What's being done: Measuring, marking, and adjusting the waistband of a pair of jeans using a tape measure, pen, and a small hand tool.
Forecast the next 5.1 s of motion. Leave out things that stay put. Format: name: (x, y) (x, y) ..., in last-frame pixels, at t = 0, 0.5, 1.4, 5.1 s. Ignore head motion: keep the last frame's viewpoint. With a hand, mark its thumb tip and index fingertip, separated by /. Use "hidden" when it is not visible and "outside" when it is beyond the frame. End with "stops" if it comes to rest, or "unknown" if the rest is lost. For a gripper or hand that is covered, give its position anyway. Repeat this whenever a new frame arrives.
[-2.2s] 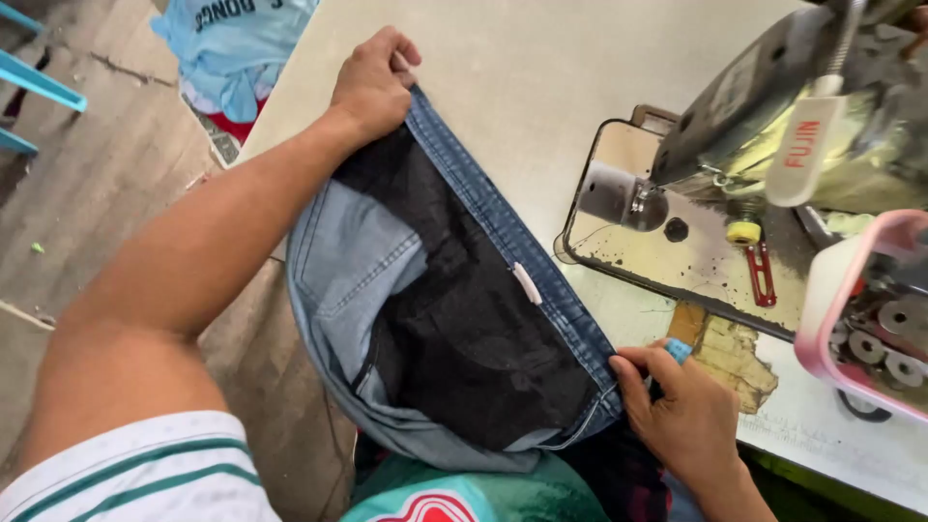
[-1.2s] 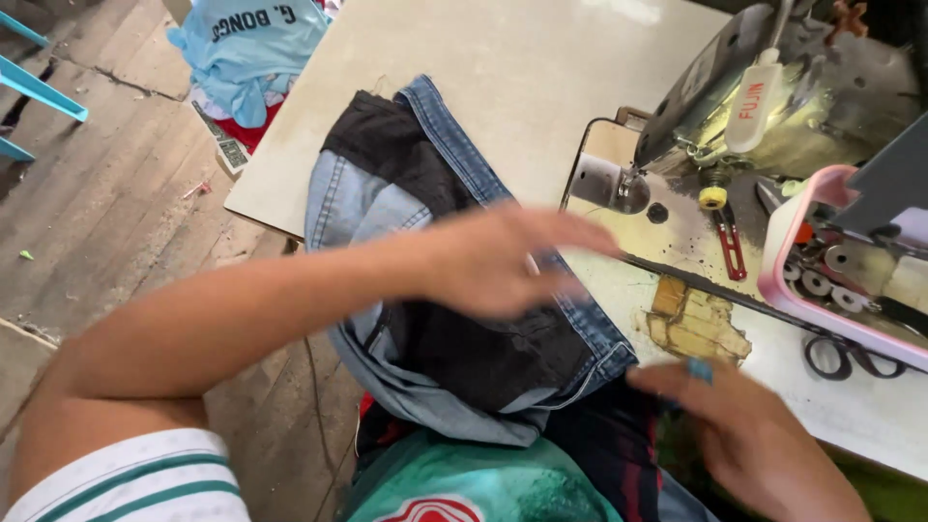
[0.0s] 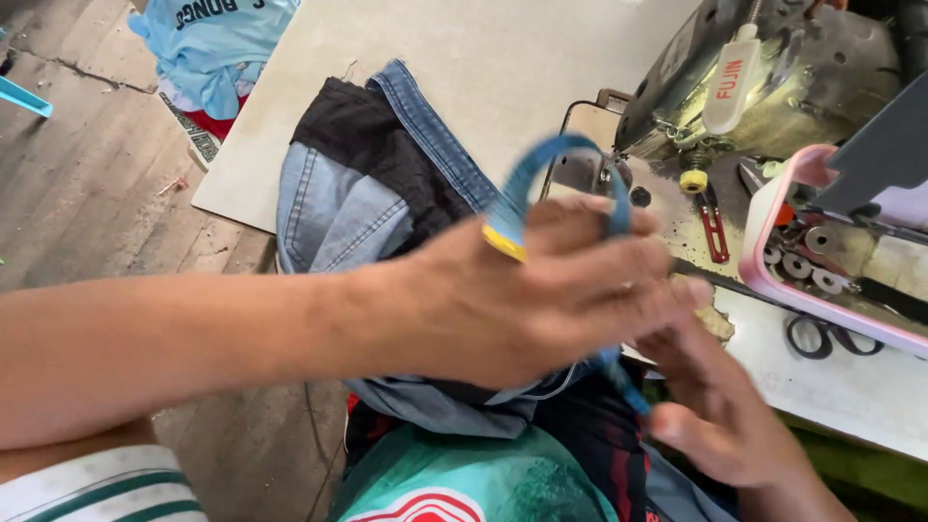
blue denim jeans: (399, 225) (399, 225) (423, 253) (419, 255)
blue tape measure: (580, 152) (496, 221) (499, 213) (476, 191)
left hand: (631, 307)/(686, 288) (414, 133)/(446, 137) (387, 71)/(399, 74) (343, 50)/(328, 65)
right hand: (652, 411)/(638, 282) (558, 329)/(523, 315) (593, 337)/(569, 330) (614, 331)/(614, 337)

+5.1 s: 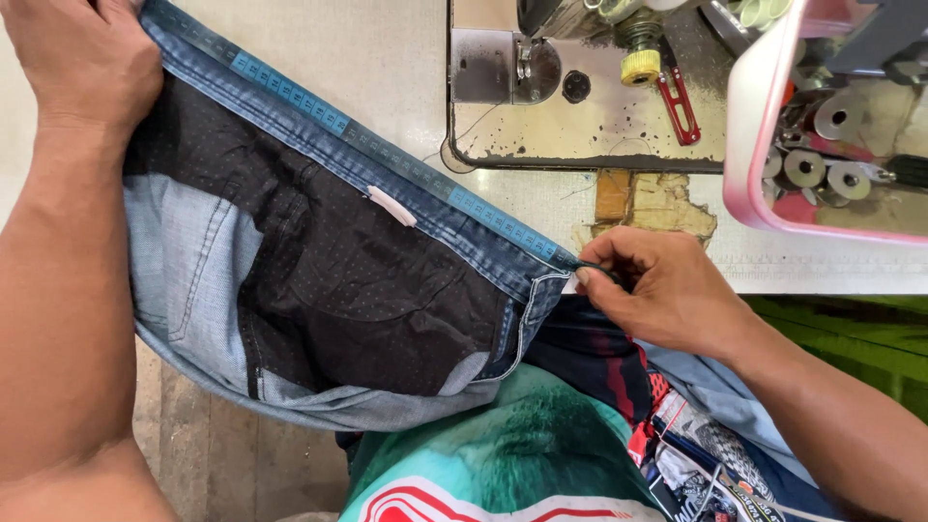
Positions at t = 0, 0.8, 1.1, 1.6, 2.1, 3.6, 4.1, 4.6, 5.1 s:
blue tape measure: (370, 148) (379, 144) (378, 142) (375, 135) (697, 261) (655, 330) (650, 354) (498, 245) (554, 252)
left hand: outside/(92, 17) outside outside outside (290, 407)/(344, 358) (646, 317)/(642, 318) (622, 349)/(630, 357) (269, 177)/(261, 187) (509, 224)/(501, 238)
right hand: (583, 277)/(585, 283) (581, 277)/(583, 284) (585, 276)/(583, 286) (593, 277)/(592, 282) (832, 315)/(831, 293) (687, 349)/(673, 333) (694, 355)/(694, 293) (860, 489)/(805, 441) outside

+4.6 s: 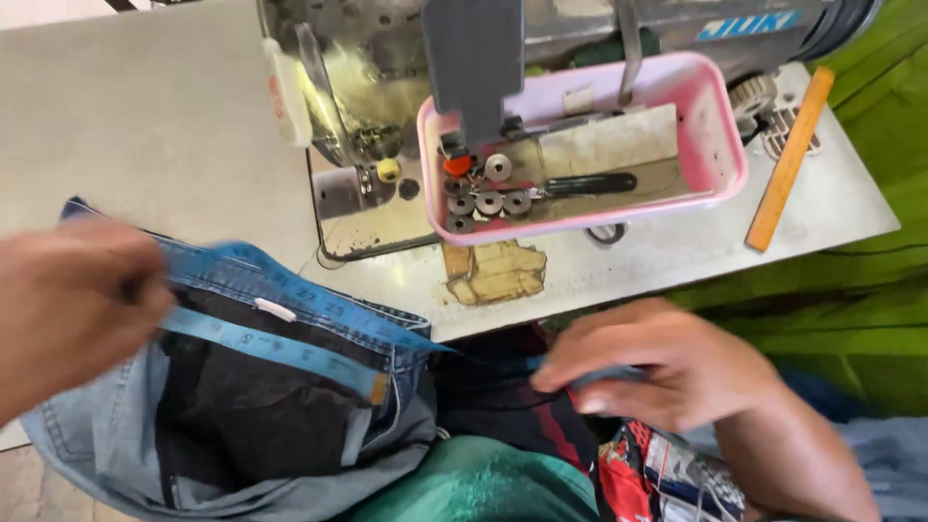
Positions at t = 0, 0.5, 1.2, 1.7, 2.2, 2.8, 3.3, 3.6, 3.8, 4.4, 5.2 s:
blue tape measure: (297, 297) (406, 307) (401, 275) (397, 272) (398, 276) (409, 272) (401, 263) (401, 272) (385, 270) (331, 340) (406, 284)
clear and black ballpoint pen: hidden hidden hidden hidden hidden hidden (654, 332) (491, 304) (459, 250) (479, 260) (496, 259)
left hand: (155, 297)/(150, 305) (363, 294)/(359, 305) (369, 244)/(365, 254) (356, 249)/(356, 256) (359, 247)/(356, 256) (364, 240)/(368, 245) (369, 238)/(365, 241) (364, 244)/(360, 246) (356, 249)/(340, 252) (391, 310)/(390, 307) (362, 258)/(366, 271)
right hand: (578, 403)/(539, 380) (631, 141)/(620, 124) (562, 181)/(557, 186) (583, 107)/(570, 100) (577, 117)/(614, 141) (714, 103)/(700, 87) (620, 395)/(651, 389) (478, 338)/(484, 301) (457, 260)/(460, 243) (441, 277)/(440, 283) (536, 271)/(510, 270)

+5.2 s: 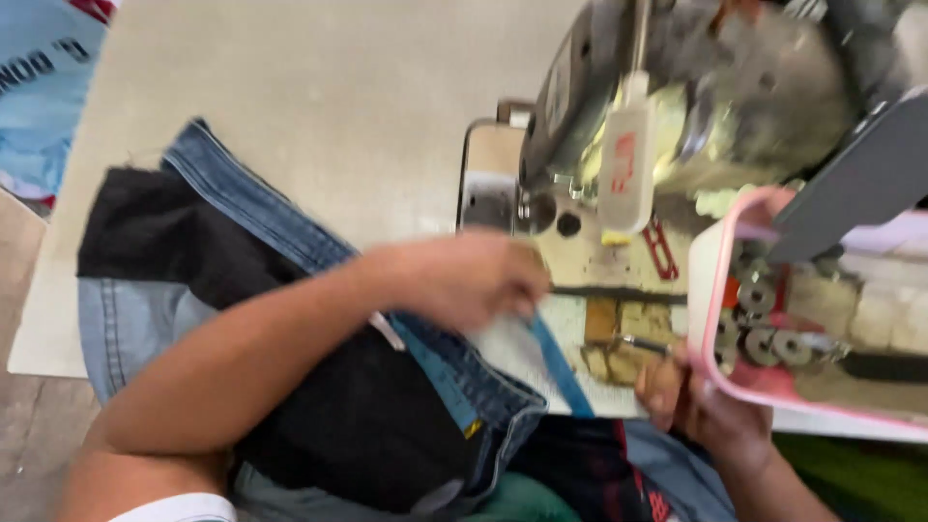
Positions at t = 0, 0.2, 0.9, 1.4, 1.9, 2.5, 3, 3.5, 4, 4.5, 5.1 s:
blue tape measure: (548, 348) (517, 306) (520, 295) (542, 280) (528, 277) (518, 272) (508, 271) stops
clear and black ballpoint pen: (652, 348) (648, 403) (618, 352) (574, 338) (589, 336) (595, 292) (587, 298) (585, 297) (587, 296) (588, 296) (594, 289)
left hand: (501, 297)/(506, 317) (482, 247)/(480, 266) (478, 247)/(473, 265) (509, 260)/(495, 264) (503, 253)/(493, 263) (496, 250)/(493, 262) (487, 248)/(490, 260) stops
right hand: (707, 386)/(667, 369) (662, 410)/(629, 400) (621, 392)/(607, 404) (557, 357)/(551, 359) (522, 326)/(550, 332) (533, 271)/(556, 279) (529, 273)/(550, 285) (526, 269)/(544, 282) (524, 269)/(544, 283) (530, 275)/(551, 284) (527, 282)/(554, 285)

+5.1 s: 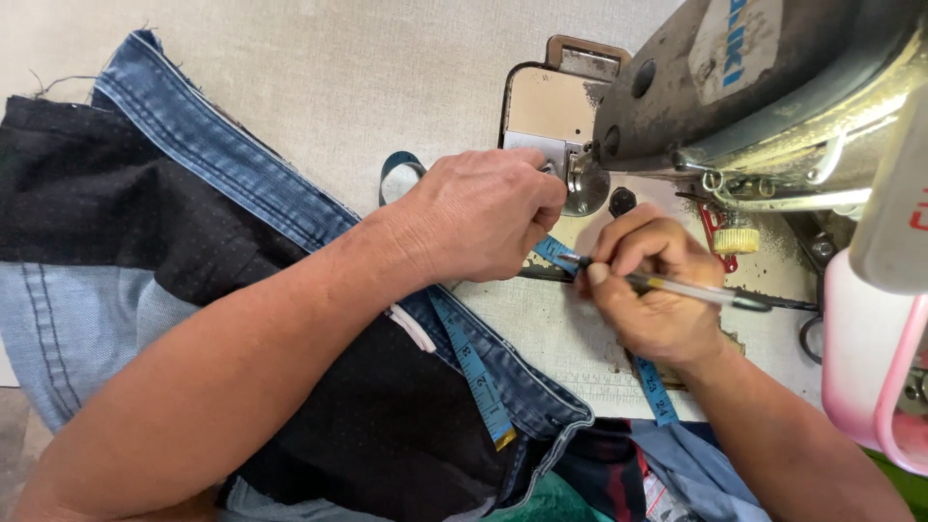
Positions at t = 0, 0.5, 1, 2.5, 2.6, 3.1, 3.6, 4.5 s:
blue tape measure: (555, 254) (575, 297) (549, 295) (551, 281) (551, 278) (546, 272) stops
clear and black ballpoint pen: (667, 284) (685, 275) (648, 308) (659, 297) (658, 298) (650, 303) (644, 304) (656, 298)
right hand: (582, 269)/(616, 276) (614, 263)/(644, 264) (562, 317)/(594, 313) (584, 269)/(607, 278) (580, 271)/(603, 281) (571, 274)/(593, 286) (563, 268)/(583, 284) (572, 269)/(592, 278)

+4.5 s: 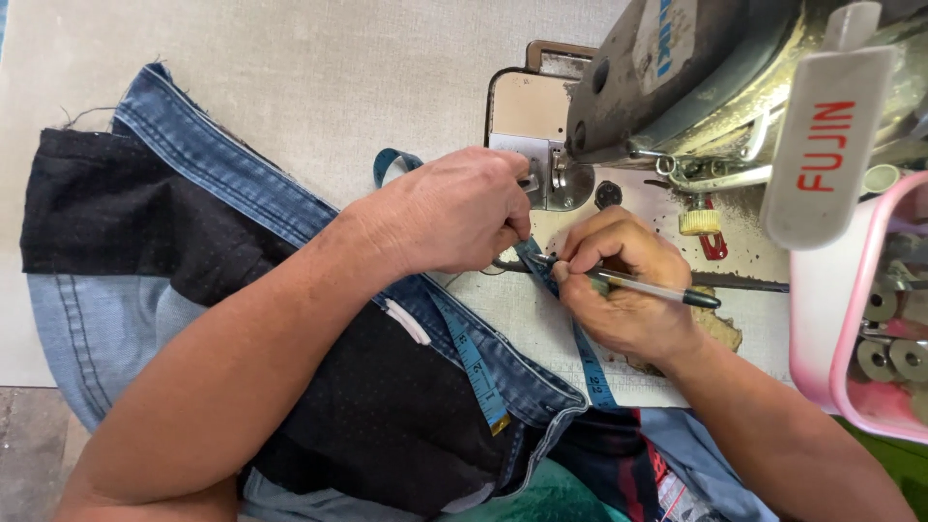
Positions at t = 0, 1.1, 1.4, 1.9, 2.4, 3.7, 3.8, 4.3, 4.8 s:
blue tape measure: (536, 264) (534, 261) (537, 264) (536, 263) (538, 271) (575, 261) (560, 251) (554, 254) (534, 308)
clear and black ballpoint pen: (634, 284) (623, 278) (628, 276) (629, 280) (653, 288) (635, 303) (636, 306) (651, 313) (649, 308)
left hand: (509, 223)/(505, 246) (505, 226)/(510, 242) (509, 231)/(512, 242) (505, 224)/(515, 244) (508, 226)/(515, 239) (557, 229)/(566, 240) (547, 240)/(564, 235) (542, 244)/(561, 229) (515, 189)/(593, 187)
right hand: (553, 260)/(572, 268) (555, 251)/(567, 258) (562, 246)/(573, 255) (556, 254)/(572, 263) (590, 252)/(585, 247) (555, 284)/(572, 233) (576, 265)/(568, 252) (585, 264)/(567, 270) (574, 295)/(576, 275)

